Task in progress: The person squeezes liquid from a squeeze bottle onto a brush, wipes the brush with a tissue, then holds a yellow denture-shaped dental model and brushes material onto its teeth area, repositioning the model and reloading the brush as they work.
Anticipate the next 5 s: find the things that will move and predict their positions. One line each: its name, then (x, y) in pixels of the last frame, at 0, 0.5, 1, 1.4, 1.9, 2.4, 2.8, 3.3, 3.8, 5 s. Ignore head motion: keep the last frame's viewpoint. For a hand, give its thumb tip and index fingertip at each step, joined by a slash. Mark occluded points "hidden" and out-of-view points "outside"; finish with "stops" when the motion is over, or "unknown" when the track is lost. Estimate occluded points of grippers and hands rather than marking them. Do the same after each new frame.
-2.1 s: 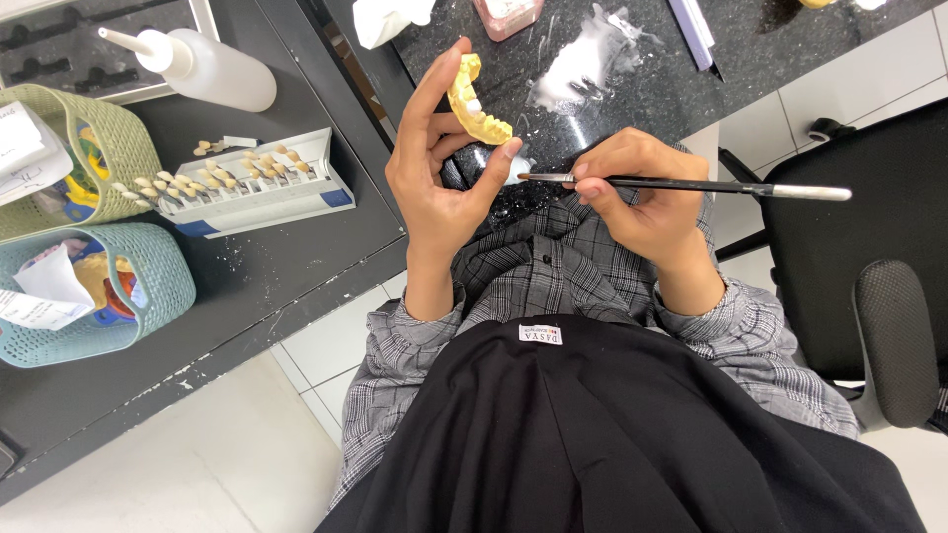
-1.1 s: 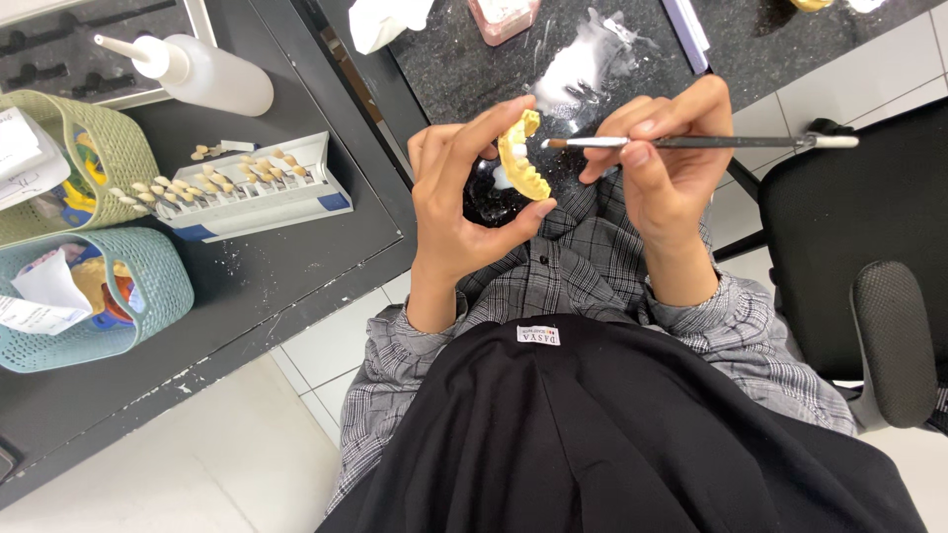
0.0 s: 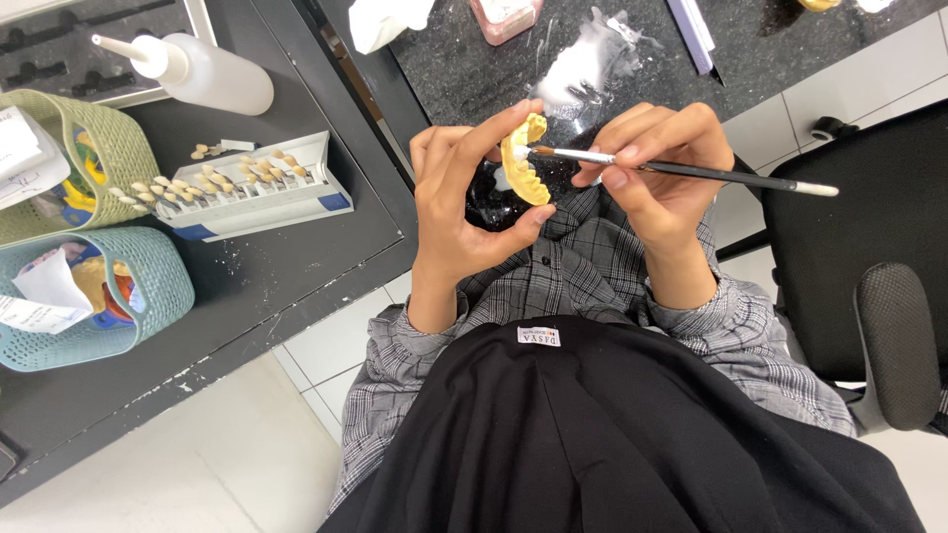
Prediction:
yellow dental model: (518, 158) (519, 160) (520, 165) (520, 167) (518, 171) (517, 174) (515, 172) (484, 154) (487, 151) (521, 157)
black-handled brush: (683, 169) (683, 175) (684, 176) (683, 175) (684, 175) (679, 184) (687, 182) (717, 181) (699, 186) (664, 193)
left hand: (556, 210)/(519, 115) (552, 212)/(522, 113) (550, 216)/(522, 114) (550, 219)/(522, 114) (545, 221)/(520, 115) (542, 221)/(523, 117) (535, 217)/(517, 114) (522, 191)/(478, 103) (524, 189)/(481, 101) (555, 210)/(521, 112)
right hand: (607, 159)/(635, 148) (605, 163)/(633, 153) (606, 166)/(633, 152) (606, 165)/(634, 152) (607, 166)/(632, 153) (604, 171)/(629, 162) (621, 172)/(646, 157) (590, 170)/(623, 168) (576, 173)/(609, 167) (616, 178)/(643, 158)

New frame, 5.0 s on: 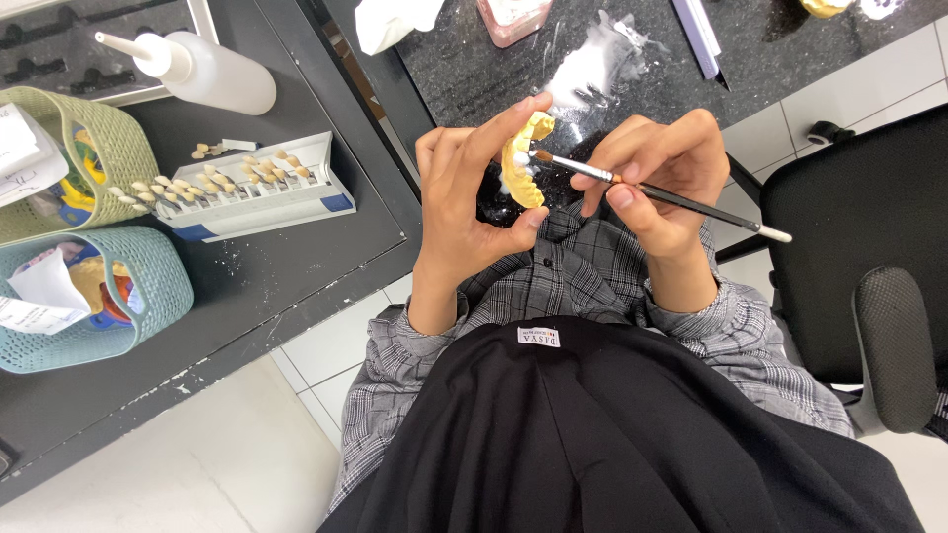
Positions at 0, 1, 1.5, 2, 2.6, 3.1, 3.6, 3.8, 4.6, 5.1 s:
left hand: (552, 212)/(519, 113) (551, 200)/(518, 116) (544, 191)/(510, 114) (539, 179)/(511, 120) (540, 176)/(511, 119) (537, 174)/(510, 120) (542, 223)/(517, 103) (532, 224)/(519, 105) (518, 225)/(521, 108) (519, 222)/(521, 109)
right hand: (613, 180)/(640, 160) (602, 190)/(631, 174) (600, 189)/(629, 174) (604, 188)/(635, 170) (599, 190)/(627, 178) (598, 191)/(623, 179) (626, 180)/(656, 160) (616, 183)/(646, 164) stops

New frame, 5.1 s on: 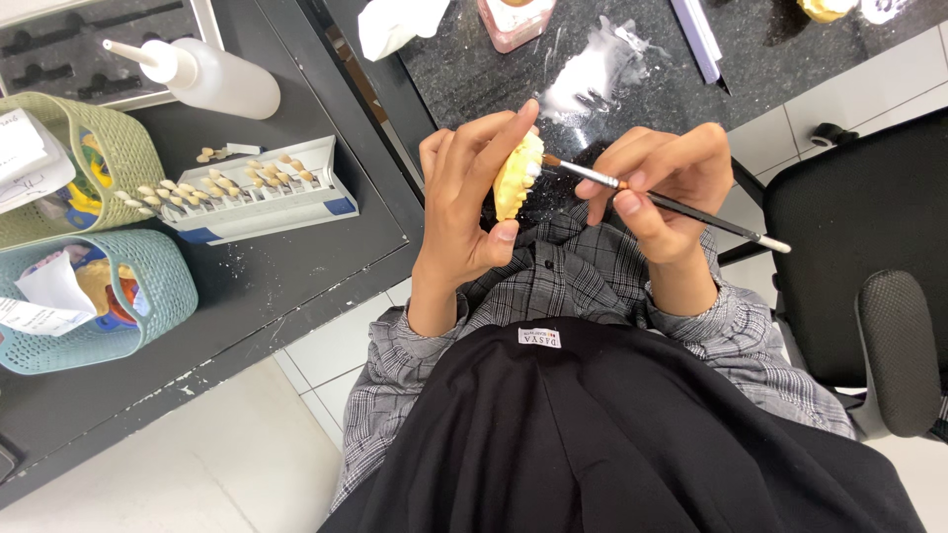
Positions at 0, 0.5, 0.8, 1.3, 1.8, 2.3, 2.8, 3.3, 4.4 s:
yellow dental model: (518, 175) (469, 150) (476, 153) (475, 151) (470, 148) (500, 159) stops
black-handled brush: (665, 203) (710, 218) (691, 228) (667, 224) (676, 195) (653, 196) (653, 197) (645, 204) (634, 212)
left hand: (521, 224)/(523, 111) (472, 192)/(478, 95) (479, 193)/(484, 99) (477, 190)/(482, 100) (471, 189)/(480, 95) (512, 201)/(506, 99) (519, 202)/(507, 98) stops
right hand: (619, 185)/(646, 164) (615, 203)/(632, 193) (602, 212)/(617, 198) (581, 205)/(591, 196) (600, 184)/(622, 170) (608, 168)/(635, 160) (605, 165)/(631, 156) (590, 176)/(624, 163) (578, 190)/(612, 181)

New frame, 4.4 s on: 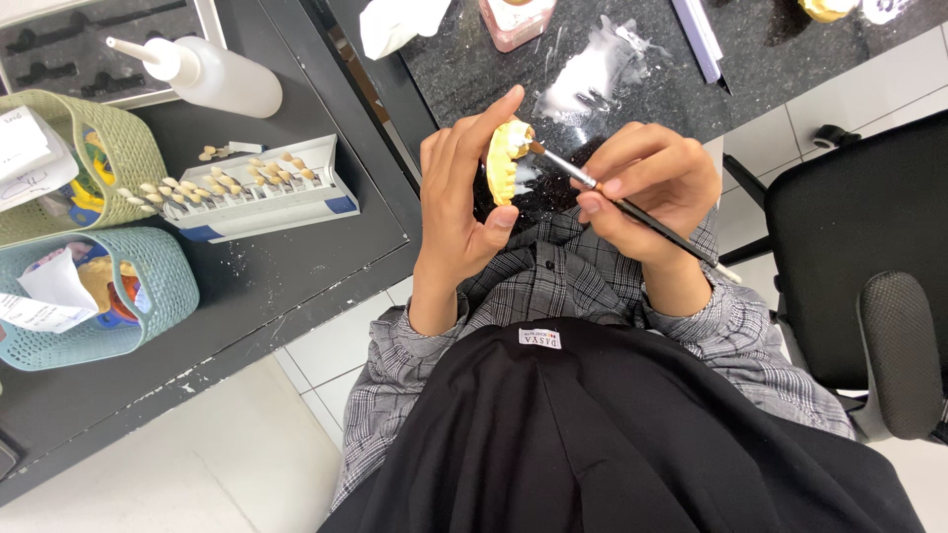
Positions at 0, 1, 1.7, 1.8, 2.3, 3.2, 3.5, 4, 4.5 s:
left hand: (519, 210)/(507, 100) (502, 212)/(509, 99) (544, 224)/(521, 118) (542, 225)/(521, 118) (537, 222)/(519, 112) (556, 220)/(515, 121) (556, 207)/(506, 123) (552, 192)/(490, 125) (550, 189)/(488, 125)
right hand: (579, 191)/(614, 183) (576, 199)/(608, 188) (594, 189)/(625, 182) (588, 191)/(620, 182) (588, 189)/(617, 183) (601, 183)/(623, 188) (594, 189)/(616, 191) stops

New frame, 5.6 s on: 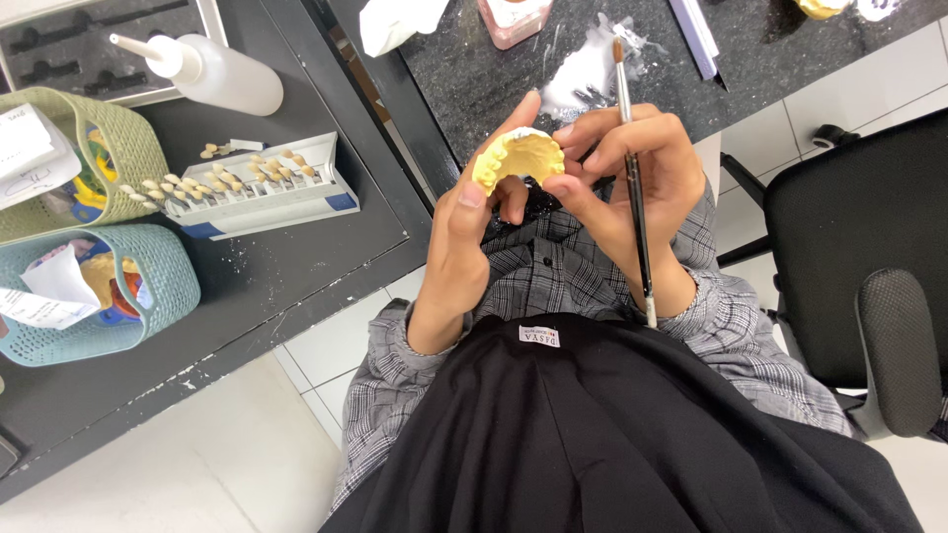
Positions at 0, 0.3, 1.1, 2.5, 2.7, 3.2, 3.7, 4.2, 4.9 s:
yellow dental model: (518, 154) (517, 157) (510, 188) (505, 218) (504, 229) (501, 237) (502, 238) (496, 238) (499, 248)
black-handled brush: (634, 182) (631, 191) (622, 218) (628, 286) (633, 292) (621, 304) (628, 305) (646, 293) (639, 311)
left hand: (470, 176)/(523, 117) (528, 164)/(545, 125) (527, 183)/(547, 166) (540, 209)/(526, 163) (546, 234)/(528, 171) (547, 230)/(524, 178) (540, 251)/(527, 181) (534, 252)/(525, 182) (534, 261)/(521, 191)
right hand: (546, 175)/(601, 148) (543, 184)/(601, 166) (530, 215)/(589, 208) (580, 253)/(613, 241) (583, 266)/(616, 250) (564, 278)/(600, 271) (572, 276)/(606, 276) (595, 267)/(622, 246) (578, 263)/(604, 281)

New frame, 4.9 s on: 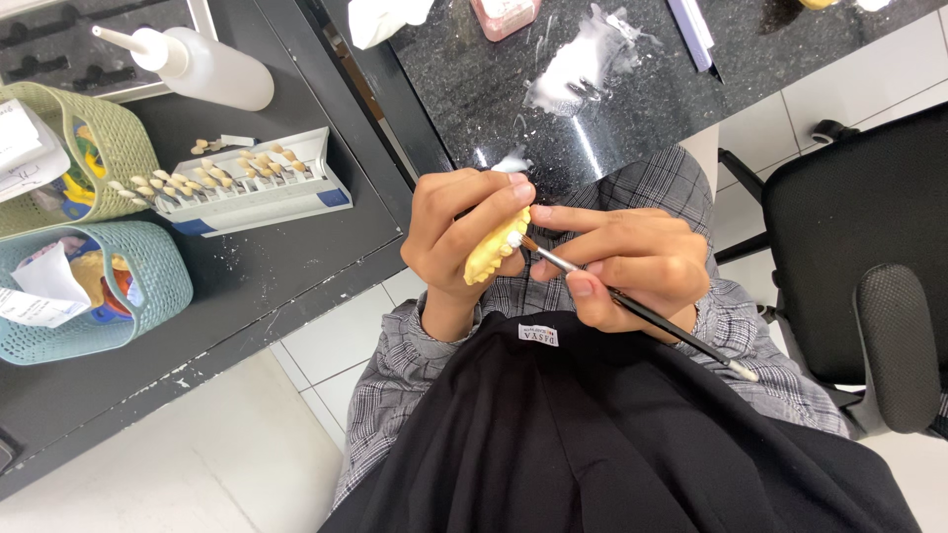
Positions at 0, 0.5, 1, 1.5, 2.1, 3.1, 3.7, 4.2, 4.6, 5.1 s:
left hand: (532, 258)/(519, 188) (533, 254)/(519, 188) (539, 250)/(522, 188) (540, 236)/(527, 179) (543, 235)/(528, 178) (542, 235)/(527, 175) (542, 233)/(524, 176) (544, 235)/(527, 170) (544, 235)/(529, 172) (537, 254)/(524, 183)
right hand: (577, 260)/(603, 279) (568, 257)/(582, 276) (557, 277)/(595, 276) (559, 264)/(598, 276) (554, 263)/(593, 267) (551, 254)/(592, 273) (569, 252)/(607, 278) (565, 245)/(598, 256) (564, 242)/(594, 259) (591, 251)/(609, 255)

